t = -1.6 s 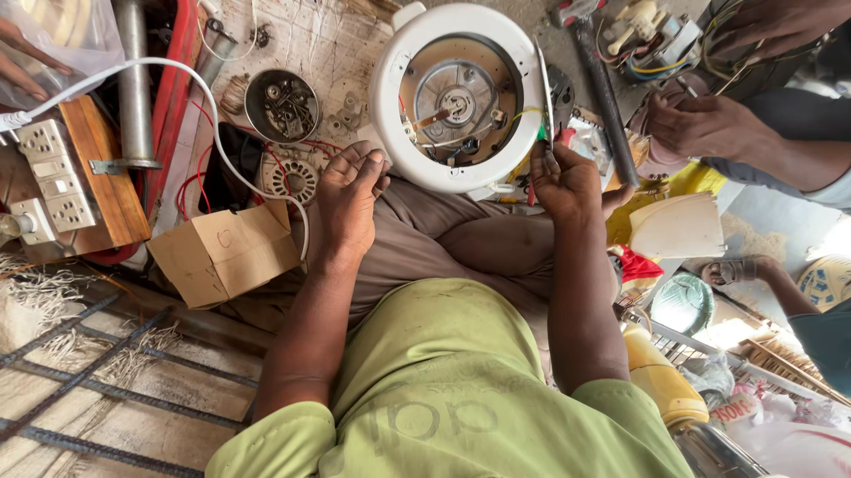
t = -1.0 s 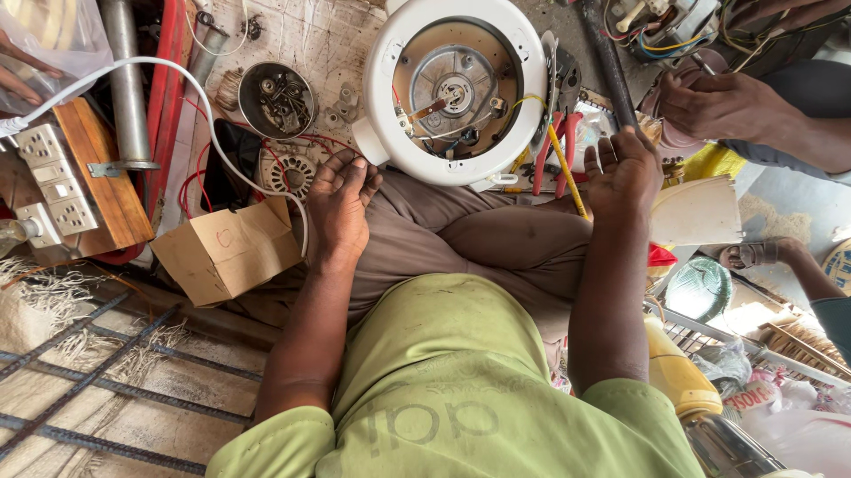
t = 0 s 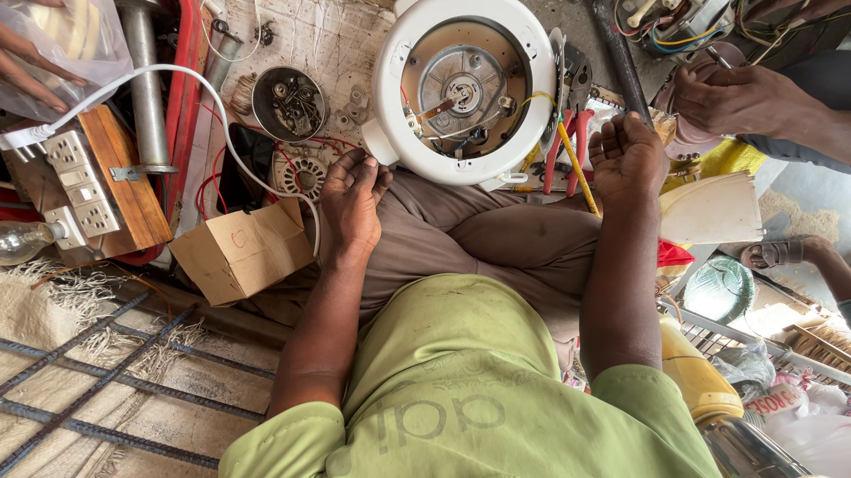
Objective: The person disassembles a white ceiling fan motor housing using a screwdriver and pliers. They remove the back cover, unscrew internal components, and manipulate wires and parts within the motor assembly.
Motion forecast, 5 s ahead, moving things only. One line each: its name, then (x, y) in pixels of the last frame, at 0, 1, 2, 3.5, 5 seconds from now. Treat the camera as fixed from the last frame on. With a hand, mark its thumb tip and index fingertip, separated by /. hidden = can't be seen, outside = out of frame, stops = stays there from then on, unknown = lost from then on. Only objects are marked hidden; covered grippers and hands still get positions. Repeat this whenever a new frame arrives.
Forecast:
white round motor housing: (463, 90) (463, 90) (476, 38) (462, 49) (463, 42)
yellow screwdriver with green handle: (577, 167) (577, 167) (581, 154) (825, 180) (612, 127)
flat white back cover: (557, 86) (557, 86) (526, 120) (433, 150) (433, 150)
left hand: (371, 160)/(368, 151) (415, 181)/(412, 177) (431, 93)/(405, 56) (401, 104)/(386, 81) (403, 88)/(381, 59)
right hand: (634, 115)/(629, 119) (655, 119)/(643, 132) (580, 156)/(593, 150) outside (592, 108)/(591, 100)

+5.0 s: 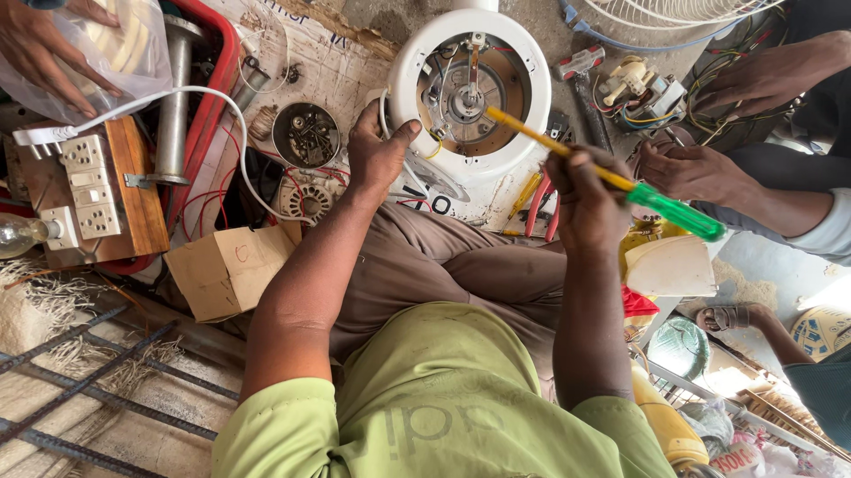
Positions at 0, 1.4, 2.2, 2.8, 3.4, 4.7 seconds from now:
yellow screwdriver with green handle: (598, 171) (600, 180) (586, 188) (577, 180) (568, 184) (640, 197)
left hand: (417, 125)/(399, 99) (416, 125)/(398, 99) (414, 124)/(399, 98) (415, 125)/(398, 98) (416, 124)/(402, 98) (435, 70)/(432, 78)
right hand: (581, 155)/(580, 149) (556, 157)/(560, 148) (543, 165)/(551, 155) (543, 157)/(547, 149) (543, 159)/(546, 152) (650, 200)/(649, 195)

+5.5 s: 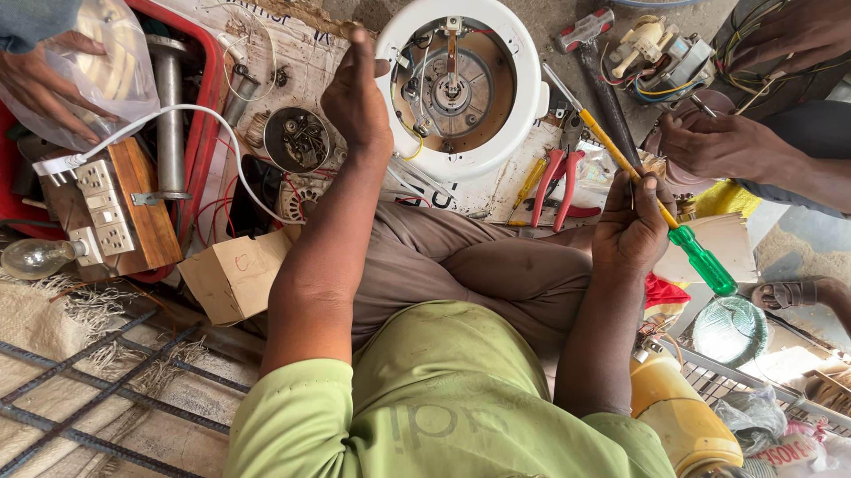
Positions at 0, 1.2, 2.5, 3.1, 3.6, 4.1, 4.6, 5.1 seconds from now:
white round motor housing: (459, 88) (439, 113) (456, 85) (451, 90) (451, 89) (454, 90) (457, 89) (465, 95)
yellow screwdriver with green handle: (638, 179) (610, 197) (643, 200) (631, 190) (634, 184) (635, 186) (641, 192) (649, 201)
left hand: (364, 46)/(375, 51) (395, 82)/(383, 75) (382, 75)/(379, 67) (408, 66)/(402, 72) (398, 70)/(401, 72) (391, 73)/(397, 66) (376, 54)/(375, 48) (448, 170)/(434, 132)
right hand: (654, 182)/(649, 177) (610, 181)/(608, 173) (645, 201)/(646, 196) (644, 187)/(640, 182) (646, 181)/(642, 177) (647, 182)/(643, 179) (651, 186)/(651, 183) (658, 215)/(691, 198)

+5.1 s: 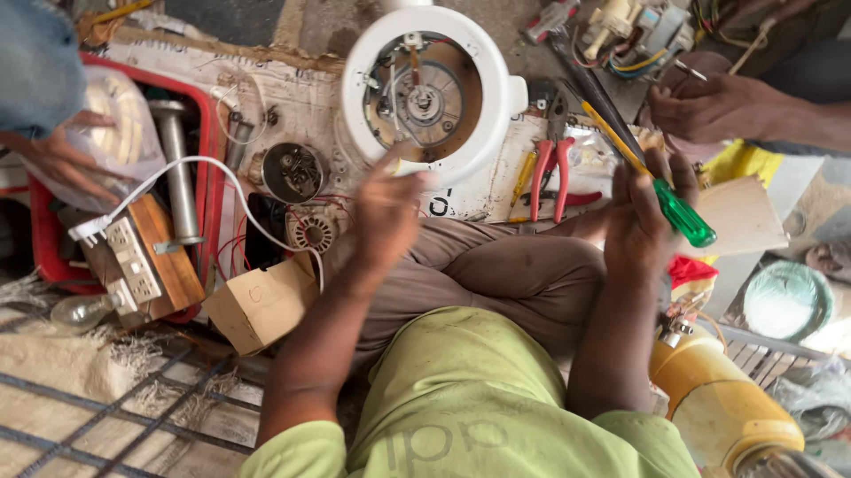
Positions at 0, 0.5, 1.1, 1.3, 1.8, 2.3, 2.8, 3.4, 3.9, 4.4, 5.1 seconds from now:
white round motor housing: (425, 96) (421, 102) (418, 116) (422, 109) (426, 135) (460, 140) (458, 141) (461, 133) (465, 134) (480, 136) (465, 140)
yellow screwdriver with green handle: (641, 167) (618, 195) (588, 178) (586, 169) (592, 173) (588, 182) (575, 157) stops
flat white back cover: (402, 186) (402, 186) (402, 186) (402, 186) (338, 165) (369, 174) (337, 163) (292, 145) stops
left hand: (421, 172)/(404, 138) (502, 165)/(462, 121) (486, 190)/(457, 153) (476, 187)/(459, 157) (445, 185)/(445, 156) (464, 204)/(467, 194) (461, 203)/(470, 185) (469, 213)/(469, 198) (472, 212)/(476, 195) (437, 148)/(437, 125) (416, 112)/(420, 81)
right hand: (650, 181)/(685, 156) (656, 248)/(655, 234) (610, 236)/(610, 227) (609, 235)/(609, 227) (626, 231)/(625, 228) (625, 226)/(628, 223) (622, 140)/(624, 131) (445, 106)/(457, 75) (450, 95)/(451, 73) (460, 105)/(460, 75) (458, 127)/(455, 79)

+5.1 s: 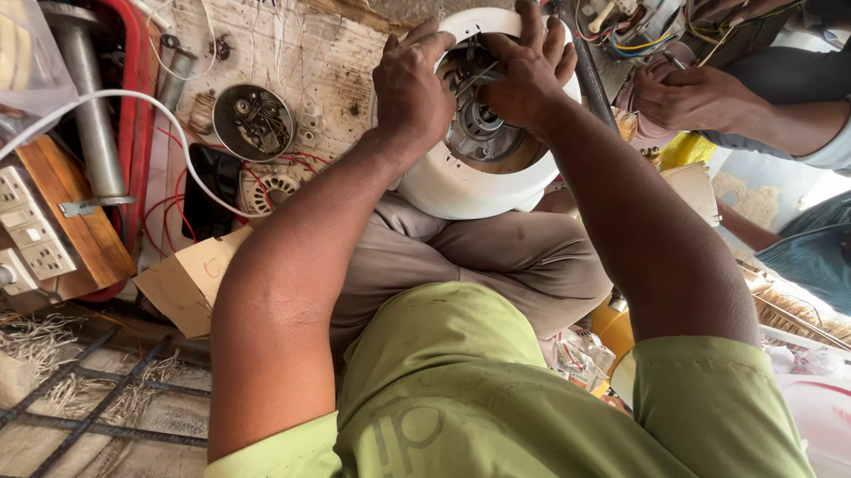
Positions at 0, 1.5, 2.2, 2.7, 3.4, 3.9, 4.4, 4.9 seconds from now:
white round motor housing: (484, 117) (489, 119) (482, 122) (489, 116) (504, 125) (505, 131) stops
left hand: (435, 79)/(444, 41) (436, 76)/(451, 47) (457, 85)/(481, 50) (439, 66)/(471, 42) (461, 72)/(489, 40) (469, 79)/(489, 48) stops
right hand: (479, 101)/(479, 42) (486, 98)/(485, 47) (490, 102)/(490, 62) (478, 64)/(481, 45) (496, 75)/(501, 57) (516, 74)/(513, 60) (498, 97)/(514, 61) (511, 68)/(514, 52)

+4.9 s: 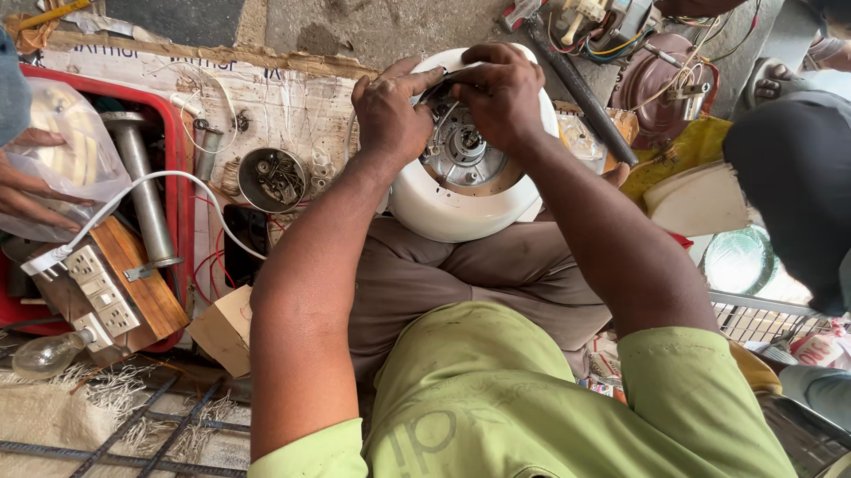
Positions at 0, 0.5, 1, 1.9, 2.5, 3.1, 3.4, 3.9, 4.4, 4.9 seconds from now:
white round motor housing: (471, 146) (467, 146) (464, 144) (460, 151) (457, 141) (452, 142) (459, 142) (465, 142) (460, 138) (469, 150)
left hand: (424, 111)/(438, 78) (420, 108)/(439, 75) (423, 112)/(441, 77) (446, 78)/(459, 68) (445, 69)/(436, 57) (449, 52)/(447, 53) (428, 30)/(433, 50) (421, 28)/(431, 51) (420, 27)/(427, 47) (428, 34)/(416, 66)
right hand: (459, 92)/(457, 77) (451, 62)/(454, 55) (456, 66)/(452, 62) (463, 67)/(456, 58) (476, 76)/(480, 42) (443, 78)/(438, 80) (433, 65)/(429, 72) (442, 67)/(439, 53) (539, 35)/(531, 42) (437, 78)/(448, 72)

